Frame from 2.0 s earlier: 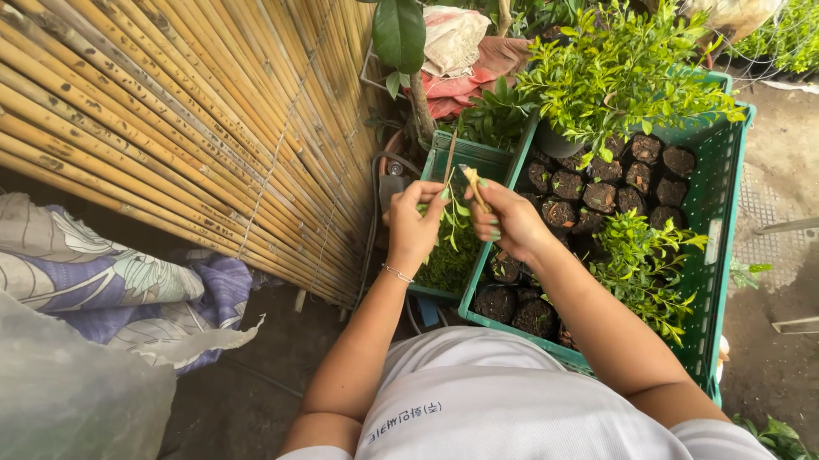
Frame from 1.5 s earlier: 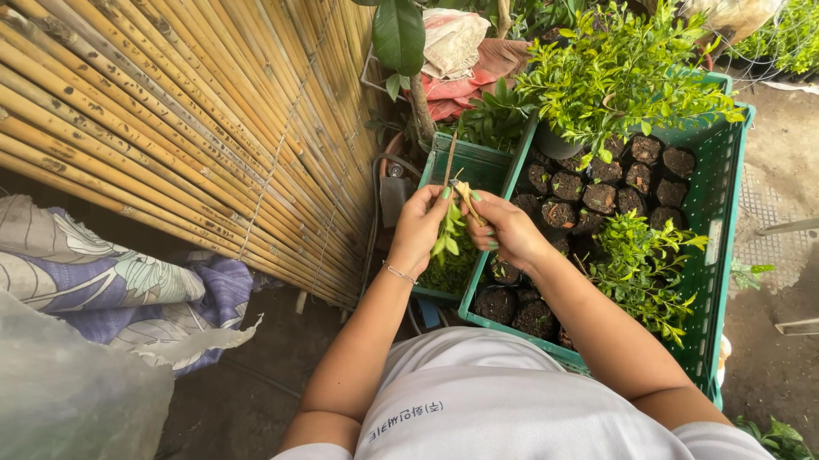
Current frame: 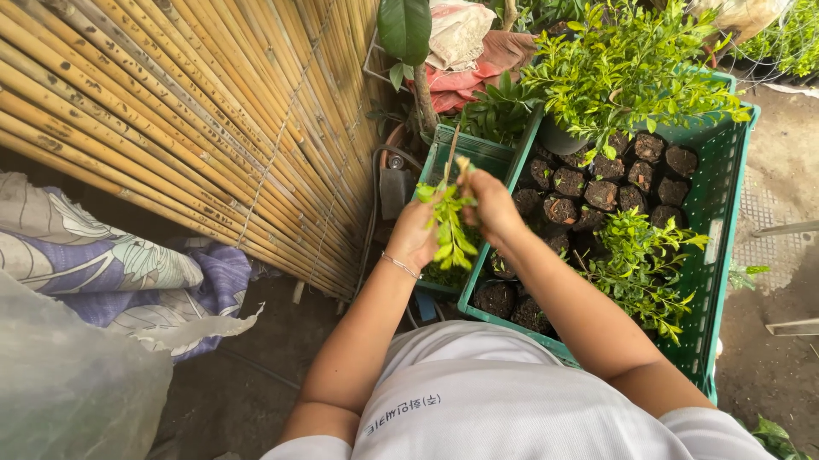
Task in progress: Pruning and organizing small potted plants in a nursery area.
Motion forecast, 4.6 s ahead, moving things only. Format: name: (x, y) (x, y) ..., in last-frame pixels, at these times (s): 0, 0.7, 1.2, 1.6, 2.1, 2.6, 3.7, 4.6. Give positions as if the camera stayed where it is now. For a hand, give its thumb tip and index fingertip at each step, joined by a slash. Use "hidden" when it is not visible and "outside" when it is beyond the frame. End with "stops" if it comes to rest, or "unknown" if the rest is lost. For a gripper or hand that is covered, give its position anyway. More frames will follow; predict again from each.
small knife with yellowish handle: (465, 172) (461, 183) (482, 180) (470, 195) (470, 195) (475, 167) (617, 268) (628, 205)
light green leafy cutting: (449, 225) (455, 218) (457, 215) (447, 205) (448, 205) (440, 206) (593, 259) (612, 203)
left hand: (441, 192)/(448, 194) (444, 193)/(440, 193) (445, 191)/(440, 190) (454, 191)/(448, 192) (457, 195)/(449, 197) (445, 203)/(436, 205) (571, 230)/(570, 226) (582, 230)/(588, 212)
right hand: (470, 174)/(462, 184) (469, 184)/(463, 200) (489, 177)/(481, 192) (478, 195)/(471, 211) (479, 193)/(470, 209) (482, 164)/(472, 177) (589, 251)/(600, 232) (625, 207)/(624, 193)

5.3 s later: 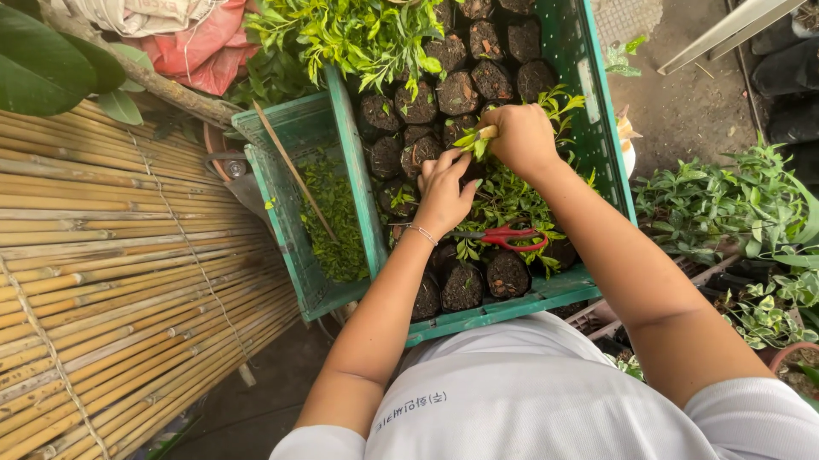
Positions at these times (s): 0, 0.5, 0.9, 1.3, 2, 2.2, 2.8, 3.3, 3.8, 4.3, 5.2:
small knife with yellowish handle: (488, 133) (488, 140) (587, 179) (585, 214) (500, 228) (510, 193) (488, 291) stops
red-handled scissors: (496, 236) (496, 236) (496, 236) (496, 236) (496, 236) (496, 236) (495, 238) (492, 223) (523, 237) (516, 270) (502, 268)
light green leafy cutting: (472, 142) (474, 144) (488, 136) (488, 136) hidden hidden hidden hidden hidden hidden hidden
long thin-stemmed cutting: (493, 211) (493, 211) (493, 211) (493, 211) (470, 260) (450, 239) (437, 177) (458, 174) (469, 196) (464, 204) (446, 235)
left hand: (476, 186)/(469, 155) (466, 180)/(470, 157) (406, 209)/(407, 205) (412, 211)/(415, 208) (396, 233)/(395, 226) (370, 246)/(377, 232) (372, 230)/(368, 230) (397, 242)/(407, 217) (384, 234)/(399, 220) (401, 234)/(412, 225) (402, 258)/(416, 251)
right hand: (490, 138)/(482, 129) (487, 141)/(484, 135) (560, 176)/(563, 152) (556, 208)/(556, 192) (463, 226)/(446, 224) (483, 197)/(482, 185) (504, 263)/(498, 248) (524, 225)/(518, 211) (568, 253)/(558, 230) (557, 300)/(508, 298) (530, 265)/(535, 292)

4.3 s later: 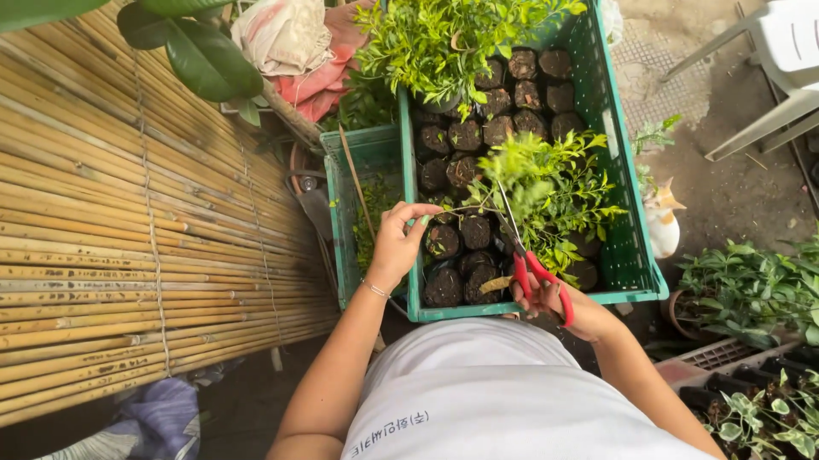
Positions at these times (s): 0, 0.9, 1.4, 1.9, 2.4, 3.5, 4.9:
small knife with yellowish handle: (496, 284) (496, 284) (496, 284) (496, 284) (496, 284) (492, 288) (368, 205)
red-handled scissors: (521, 253) (510, 251) (513, 249) (543, 230) (532, 240) (524, 276) (524, 276)
long thin-stemmed cutting: (484, 198) (467, 232) (439, 233) (407, 201) (382, 245) (397, 241) (351, 209)
left hand: (428, 219)/(438, 212) (426, 248)/(440, 243) (406, 232)/(417, 227) (372, 218)/(372, 209) (368, 212)/(378, 230) (399, 217)/(415, 216) (352, 219)/(353, 224)
right hand: (557, 285)/(516, 293) (538, 265)/(543, 296) (541, 282)/(546, 289) (572, 258)/(586, 220) (566, 254)/(554, 243) (504, 291)/(501, 284) (375, 201)/(372, 211)

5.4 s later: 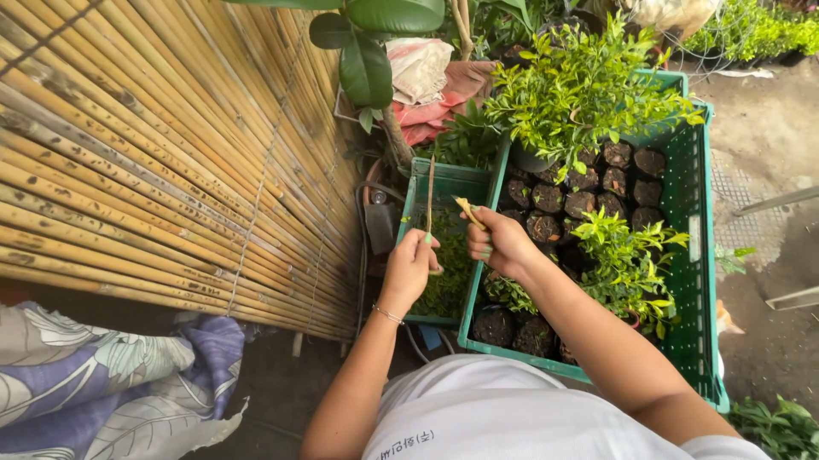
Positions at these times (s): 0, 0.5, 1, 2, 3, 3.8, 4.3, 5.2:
small knife with yellowish handle: (470, 212) (473, 220) (463, 238) (464, 237) (455, 234) (470, 208) (454, 237) (486, 256)
long thin-stemmed cutting: (429, 235) (454, 230) (444, 228) (445, 229) (438, 228) (441, 233) (439, 228) (462, 232)
left hand: (430, 238)/(435, 246) (451, 238)/(454, 247) (443, 238)/(447, 248) (444, 240)/(442, 248) (438, 234)/(437, 243) (443, 236)/(441, 245) (440, 233)/(439, 240) (462, 226)/(461, 230)
right hand: (476, 210)/(465, 218) (482, 216)/(471, 225) (471, 233)/(464, 245) (474, 234)/(470, 246) (464, 234)/(460, 242) (478, 207)/(470, 216) (461, 231)/(457, 242) (477, 262)/(478, 241)

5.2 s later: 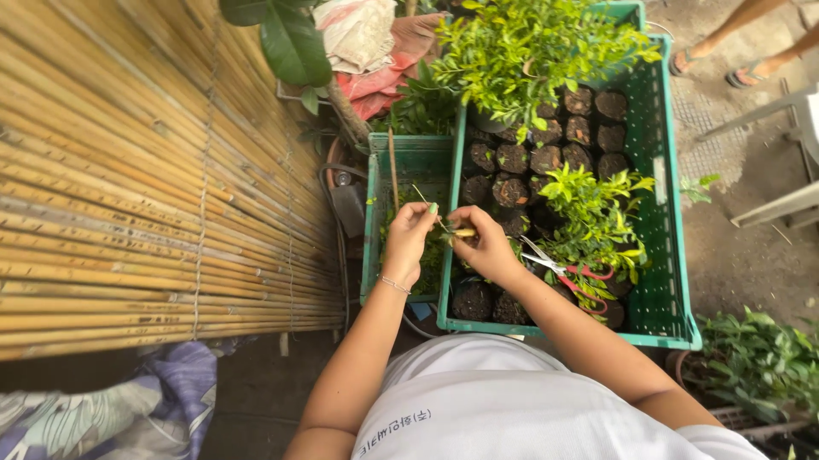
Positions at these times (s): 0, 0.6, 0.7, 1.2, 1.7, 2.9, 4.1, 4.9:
small knife with yellowish handle: (463, 233) (603, 204) (593, 203) (569, 201) (554, 204) (549, 229) (438, 207) (509, 142)
long thin-stemmed cutting: (434, 213) (580, 193) (572, 192) (555, 194) (550, 194) hidden hidden hidden
small leafy sprig: hidden (503, 258) (503, 258) (503, 258) (503, 258) (512, 231) (405, 219) (383, 228)
left hand: (434, 207)/(433, 211) (486, 216)/(473, 188) (489, 221)/(480, 189) (487, 221)/(480, 194) (477, 218)/(482, 201) (513, 237)/(503, 224) (405, 227)/(383, 202) (393, 231)/(390, 215)
right hand: (454, 241)/(452, 220) (584, 194)/(590, 194) (576, 195)/(583, 191) (563, 198)/(567, 191) (555, 206)/(560, 202) (522, 226)/(524, 229) (410, 214)/(416, 219) (477, 128)/(481, 132)

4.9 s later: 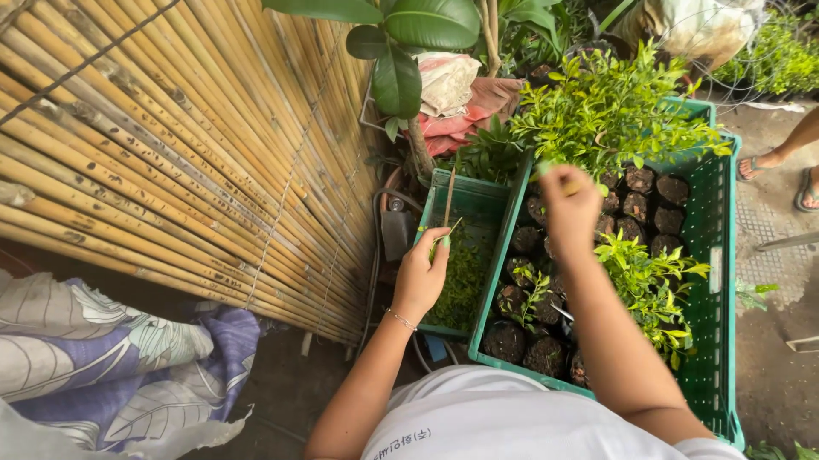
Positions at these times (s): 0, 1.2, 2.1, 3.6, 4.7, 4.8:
small knife with yellowish handle: (568, 188) (474, 241) (467, 246) (459, 246) stops
small leafy sprig: (439, 239) (449, 245) (447, 253) (438, 264) (433, 265) (431, 263)
left hand: (447, 243)/(447, 230) (458, 239)/(451, 242) (443, 241)/(440, 241) (439, 251)/(446, 247) (436, 244)/(445, 244) (433, 244)/(441, 242)
right hand: (541, 170)/(543, 175) (479, 236)/(473, 252) (472, 237)/(466, 254) (464, 240)/(460, 257) (463, 236)/(462, 255) (462, 233)/(461, 253)

